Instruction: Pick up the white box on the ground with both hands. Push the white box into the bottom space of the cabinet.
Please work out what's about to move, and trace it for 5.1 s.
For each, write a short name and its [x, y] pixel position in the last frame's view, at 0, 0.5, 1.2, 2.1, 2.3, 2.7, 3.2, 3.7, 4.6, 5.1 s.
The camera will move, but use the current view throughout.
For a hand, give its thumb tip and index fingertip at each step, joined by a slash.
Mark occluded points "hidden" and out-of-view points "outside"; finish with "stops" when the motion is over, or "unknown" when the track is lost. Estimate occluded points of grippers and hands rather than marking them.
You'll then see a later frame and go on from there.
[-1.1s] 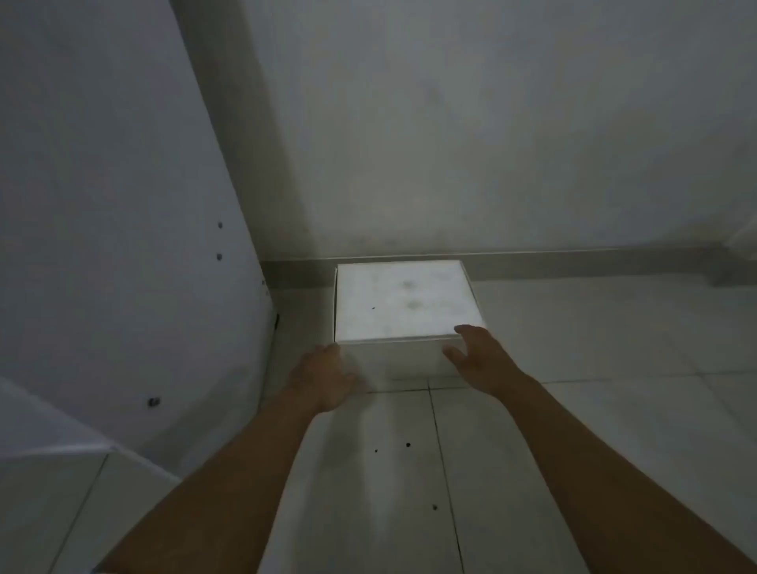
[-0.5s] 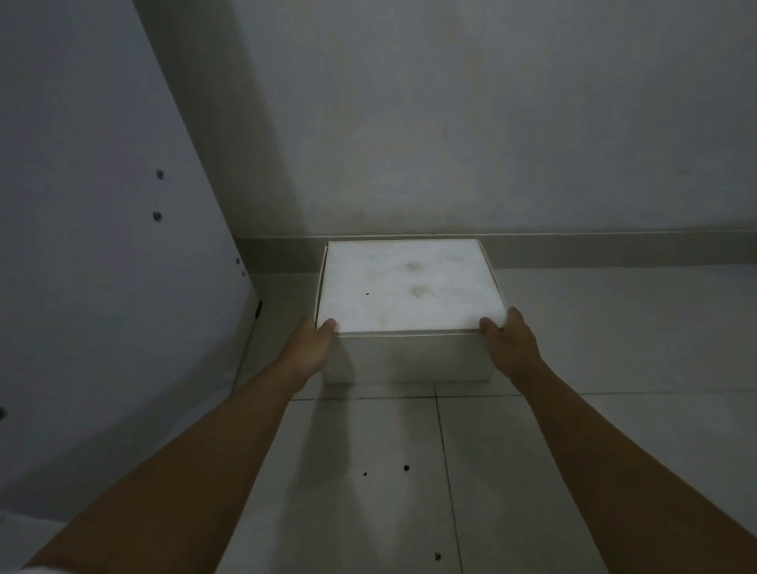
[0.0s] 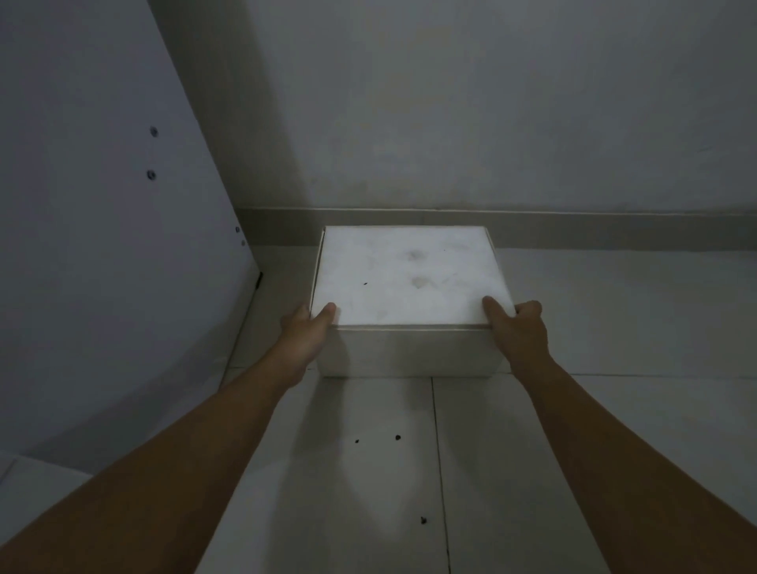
white cardboard box: [410, 296] [407, 346] outside outside outside outside outside outside outside outside
left hand: [336, 296]/[313, 308] [317, 358]/[297, 357] outside/[121, 529] outside outside outside outside outside outside outside
right hand: [489, 301]/[510, 312] [478, 334]/[512, 342] outside outside outside outside outside outside outside outside

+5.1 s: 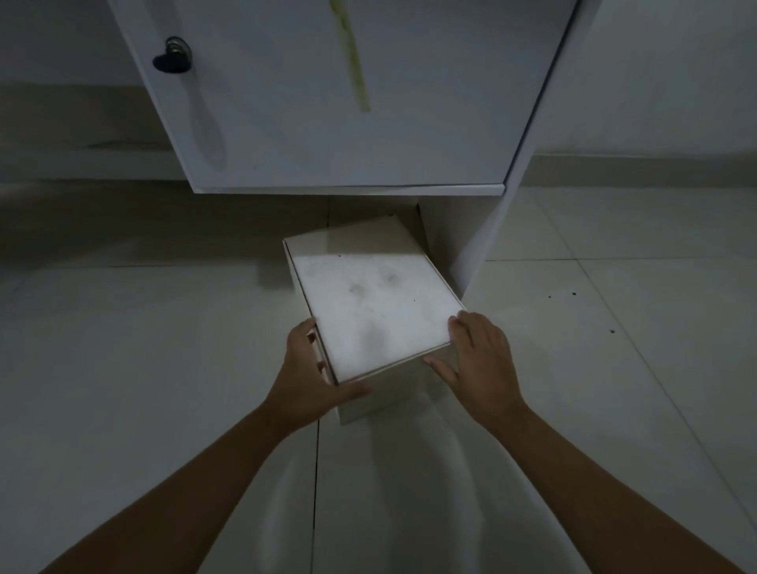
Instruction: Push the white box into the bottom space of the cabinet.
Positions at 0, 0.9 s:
white cardboard box: [374, 308] [395, 254]
left hand: [371, 385]/[324, 317] [350, 295]/[340, 288]
right hand: [429, 355]/[455, 336] [432, 337]/[429, 291]

